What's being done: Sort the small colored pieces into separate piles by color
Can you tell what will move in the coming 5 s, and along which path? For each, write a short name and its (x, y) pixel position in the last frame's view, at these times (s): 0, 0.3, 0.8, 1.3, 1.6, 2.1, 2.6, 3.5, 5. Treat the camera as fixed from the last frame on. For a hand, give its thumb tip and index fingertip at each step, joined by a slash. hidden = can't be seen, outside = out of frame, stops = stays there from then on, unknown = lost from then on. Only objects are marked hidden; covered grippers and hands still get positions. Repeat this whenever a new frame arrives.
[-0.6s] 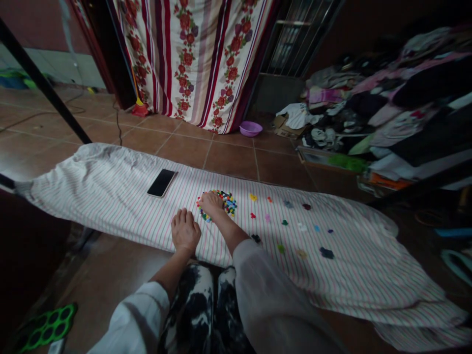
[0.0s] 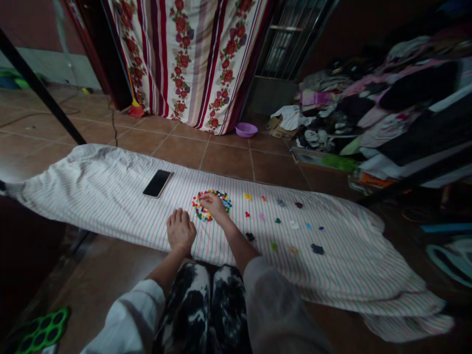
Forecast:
small dark gray piece: (201, 201) (202, 202) (211, 212) (240, 230) (275, 238) (322, 259) (321, 256) (315, 247) hidden
right hand: (201, 201)/(200, 199) (202, 203)/(202, 202) (212, 216)/(212, 213) (241, 233)/(240, 232) (277, 242)/(275, 239) (324, 262)/(324, 260) (322, 260)/(322, 258) (320, 251)/(317, 249) (218, 202)/(217, 205)

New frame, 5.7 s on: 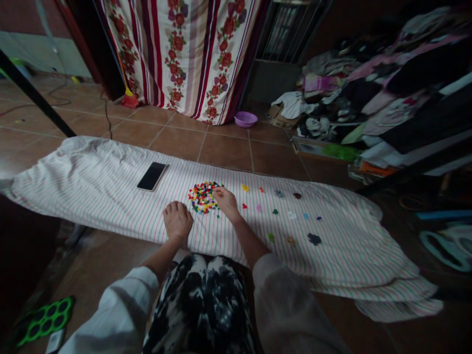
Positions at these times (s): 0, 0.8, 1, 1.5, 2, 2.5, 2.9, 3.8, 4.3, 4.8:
small dark gray piece: (214, 191) (217, 196) (220, 198) (237, 208) (310, 231) (312, 235) (312, 235) hidden hidden hidden
right hand: (213, 193)/(212, 192) (217, 202)/(215, 197) (219, 203)/(217, 199) (237, 212)/(235, 208) (316, 237)/(309, 230) (316, 236)/(311, 233) (319, 239)/(310, 234) (277, 218)/(269, 214) (220, 205)/(217, 203) (214, 203)/(212, 201)

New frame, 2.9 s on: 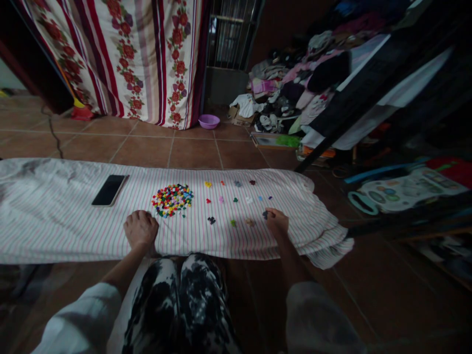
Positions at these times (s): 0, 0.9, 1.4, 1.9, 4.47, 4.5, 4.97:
right hand: (270, 215)/(264, 212) (235, 204)/(229, 202) (184, 204)/(181, 203) (179, 203)/(178, 202) (276, 203)/(275, 201) stops

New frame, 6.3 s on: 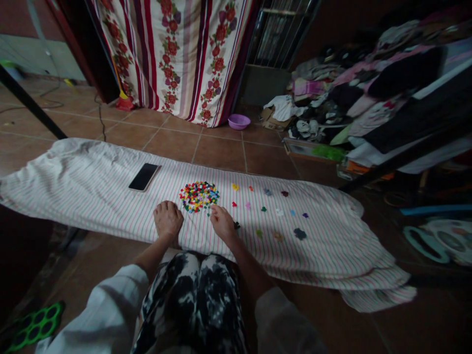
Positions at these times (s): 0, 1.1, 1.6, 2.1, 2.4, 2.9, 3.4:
left hand: (175, 210)/(174, 208) (186, 235)/(199, 233) unknown

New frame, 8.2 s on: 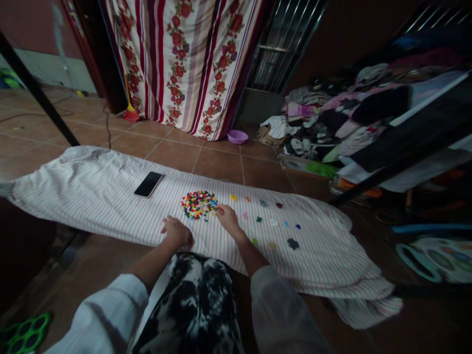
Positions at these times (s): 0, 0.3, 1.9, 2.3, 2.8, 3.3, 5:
small green piece: (216, 208) (229, 212) (257, 217) (258, 218) hidden hidden hidden
right hand: (219, 212)/(214, 209) (232, 215)/(227, 212) (257, 222)/(255, 216) (258, 221)/(255, 217) (258, 215)/(254, 210) (219, 211)/(215, 210) (267, 219)/(260, 215)

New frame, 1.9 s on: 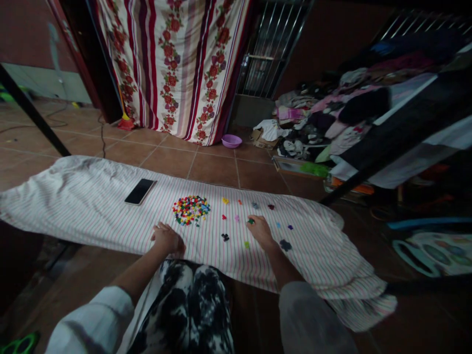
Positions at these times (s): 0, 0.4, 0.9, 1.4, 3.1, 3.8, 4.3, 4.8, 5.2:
right hand: (250, 224)/(248, 218) (251, 223)/(248, 220) (250, 217)/(246, 213) (211, 215)/(207, 214) (259, 221)/(252, 217) (256, 222)/(249, 217) (257, 224)/(248, 215) (257, 221)/(249, 214) (227, 215)/(221, 213)

